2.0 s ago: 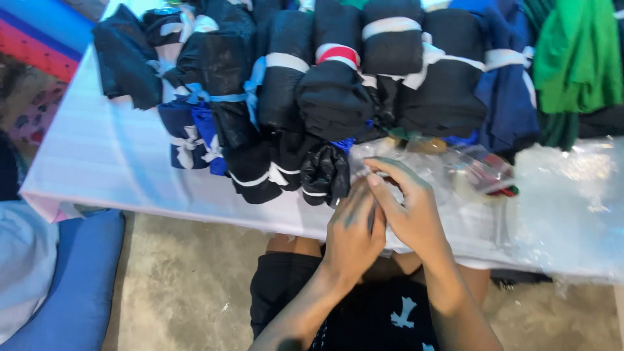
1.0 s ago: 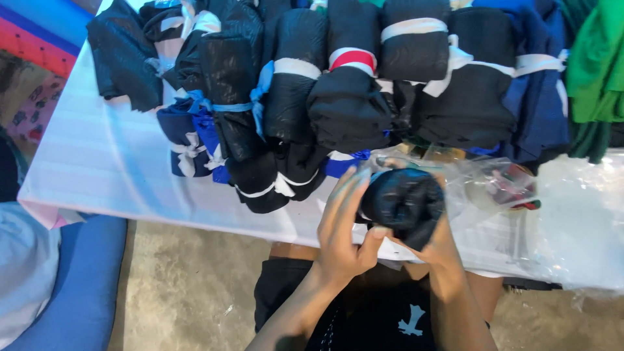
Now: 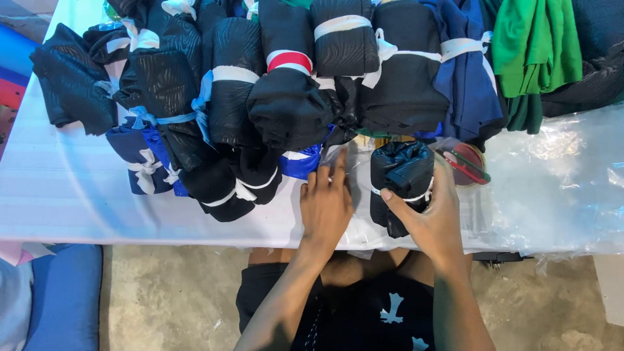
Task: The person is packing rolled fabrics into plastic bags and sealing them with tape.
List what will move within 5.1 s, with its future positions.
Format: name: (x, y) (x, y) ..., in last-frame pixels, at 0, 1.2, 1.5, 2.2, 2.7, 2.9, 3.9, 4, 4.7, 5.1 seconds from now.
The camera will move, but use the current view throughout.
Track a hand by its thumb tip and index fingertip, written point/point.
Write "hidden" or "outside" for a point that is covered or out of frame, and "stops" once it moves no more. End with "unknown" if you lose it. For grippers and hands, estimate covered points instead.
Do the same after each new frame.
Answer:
shiny patterned black fabric roll: (401, 185) (430, 181) (418, 180) (420, 173) (443, 155) (445, 150) (395, 179) (394, 180) stops
clear plastic bag: (366, 200) (347, 196) (344, 197) (342, 195) (343, 197) stops
left hand: (342, 187)/(343, 161) (371, 177)/(353, 151) (364, 178)/(380, 166) (379, 184)/(372, 186) (384, 189)/(372, 185) (388, 191)/(371, 189) (400, 205)/(372, 159) (400, 207)/(373, 159) (412, 223)/(403, 160) (411, 207)/(410, 162)
right hand: (382, 192)/(413, 154) (411, 181)/(446, 155) (402, 178)/(433, 156) (413, 175)/(429, 145) (428, 165)/(468, 146) (429, 157)/(475, 144) (403, 190)/(424, 156) (411, 189)/(422, 157) (400, 181)/(412, 176) (402, 199)/(406, 178)

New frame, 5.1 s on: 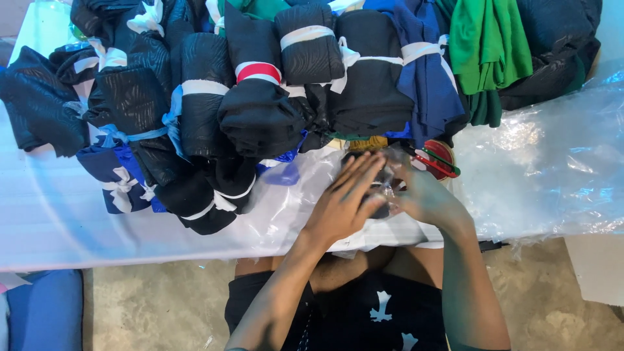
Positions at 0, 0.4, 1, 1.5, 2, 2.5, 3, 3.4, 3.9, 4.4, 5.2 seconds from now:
shiny patterned black fabric roll: (373, 183) (366, 184) (356, 184) (355, 181) (349, 182) (350, 186) (345, 175) (341, 177) (328, 180) (325, 178) (319, 181)
clear plastic bag: (330, 200) (330, 200) (332, 200) (338, 200) (346, 198) (345, 199) (346, 193) (348, 195) (351, 197) (354, 197) (365, 197)
left hand: (390, 204)/(387, 160) (386, 188)/(380, 157) (367, 182)/(363, 156) (381, 192)/(370, 159) (394, 198)/(389, 165) (355, 179)/(353, 158) (383, 196)/(386, 166) (366, 184)/(356, 154) (361, 185)/(363, 156) (343, 188)/(352, 156) (367, 185)/(359, 154)
right hand: (382, 197)/(386, 176) (395, 201)/(388, 191) (383, 205)/(373, 186) (369, 198)/(369, 193) (372, 197)/(372, 186) (371, 189)/(365, 182) (379, 190)/(377, 163) (360, 197)/(356, 174) (363, 186)/(352, 172) (364, 196)/(349, 188) (373, 212)/(369, 224)

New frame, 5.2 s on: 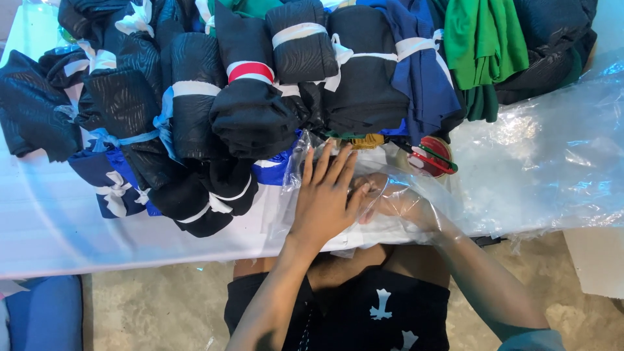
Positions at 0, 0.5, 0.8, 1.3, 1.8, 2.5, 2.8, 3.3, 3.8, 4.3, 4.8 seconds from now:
shiny patterned black fabric roll: (317, 182) (311, 186) stops
left hand: (365, 185)/(356, 154) (369, 185)/(362, 161) (366, 183)/(360, 159) (364, 190)/(365, 162) (344, 176)/(335, 149) (349, 175)/(338, 147) (348, 179)/(340, 153) (354, 180)/(336, 153) (366, 178)/(355, 151) (377, 183)/(361, 156) (350, 188)/(356, 160)
right hand: (372, 212)/(368, 224) (365, 209)/(362, 212) (365, 208)/(361, 207) (360, 209)/(355, 203) (350, 182)/(342, 174) (351, 199)/(337, 188) (356, 200)/(341, 184) (361, 181)/(346, 149) (359, 176)/(350, 153) (387, 189)/(384, 181) (370, 177)/(367, 163)

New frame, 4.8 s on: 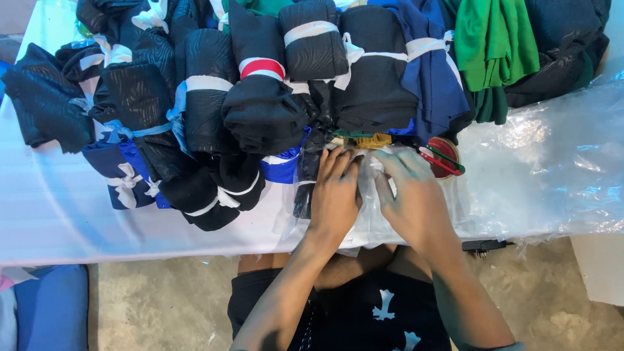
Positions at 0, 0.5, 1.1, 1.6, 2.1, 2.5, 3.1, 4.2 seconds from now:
matte black fabric roll with white tie: (239, 182) (239, 182) (239, 182) (239, 182) (239, 182) (240, 180) (258, 184) (388, 181)
clear plastic bag: (371, 198) (372, 194) (382, 195) (385, 193) (385, 193) (385, 193) (385, 193) (363, 199)
left hand: (353, 185)/(360, 157) (346, 190)/(352, 163) (334, 175)/(345, 159) (322, 175)/(324, 166) (257, 189)/(252, 179) (246, 188)/(221, 174) (265, 189)/(254, 178) (374, 170)/(357, 166)
right hand: (374, 173)/(371, 160) (376, 174)/(364, 166) (353, 195)/(347, 163) (332, 182)/(329, 165) (269, 195)/(262, 176) (263, 193)/(260, 163) (277, 204)/(266, 162) (385, 178)/(400, 152)

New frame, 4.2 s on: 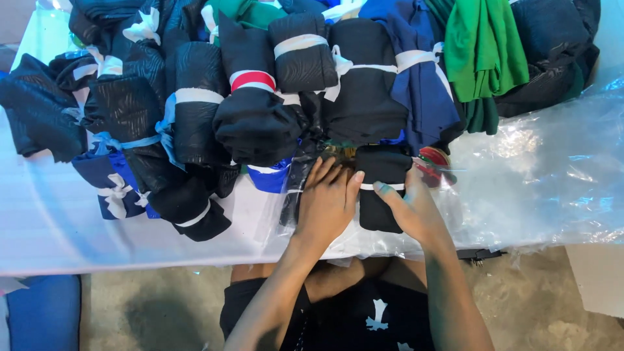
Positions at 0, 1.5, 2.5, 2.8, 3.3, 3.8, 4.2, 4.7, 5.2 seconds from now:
shiny patterned black fabric roll: (300, 193) (286, 209) (295, 208) (289, 209) stops
matte black fabric roll with white tie: (382, 188) (380, 182) (363, 187) (373, 182) (415, 182) (409, 184) (405, 197) (393, 181) (391, 170)
left hand: (366, 178)/(350, 173) (338, 179)/(331, 157) (330, 183)/(311, 154) (340, 195)/(340, 165) (336, 183)/(339, 169) (342, 178)/(349, 174) (365, 193)/(360, 191) (355, 190)/(354, 196) (359, 181)/(349, 206)
right hand: (377, 186)/(393, 159) (366, 173)/(382, 160) (346, 175)/(372, 157) (365, 173)/(382, 161) (406, 166)/(421, 154) (399, 171)/(410, 156) (401, 163)/(395, 163) (390, 153)/(397, 149) (401, 150)/(395, 150)

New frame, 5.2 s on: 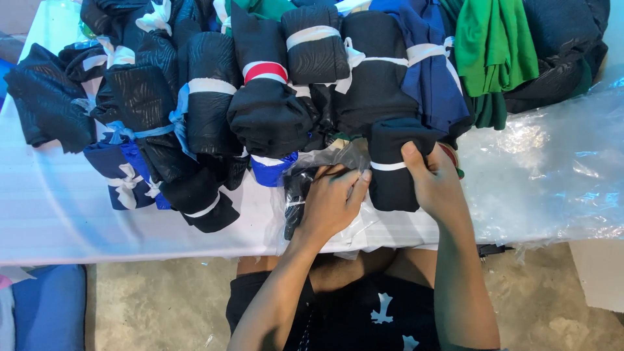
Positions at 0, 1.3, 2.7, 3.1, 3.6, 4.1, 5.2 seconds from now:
matte black fabric roll with white tie: (399, 166) (378, 176) (369, 191) (371, 187) (371, 185) (360, 185) (369, 199)
left hand: (368, 175)/(357, 200) (371, 171)/(368, 183) (395, 206)/(393, 158) (371, 174)/(362, 144) (411, 202)/(373, 153) (399, 175)/(377, 145) (385, 160)/(359, 155)
right hand: (411, 145)/(404, 145) (390, 183)/(400, 178) (393, 198)/(383, 187) (387, 185)/(386, 157) (391, 204)/(377, 177) (391, 192)/(392, 195) (382, 178)/(378, 177)

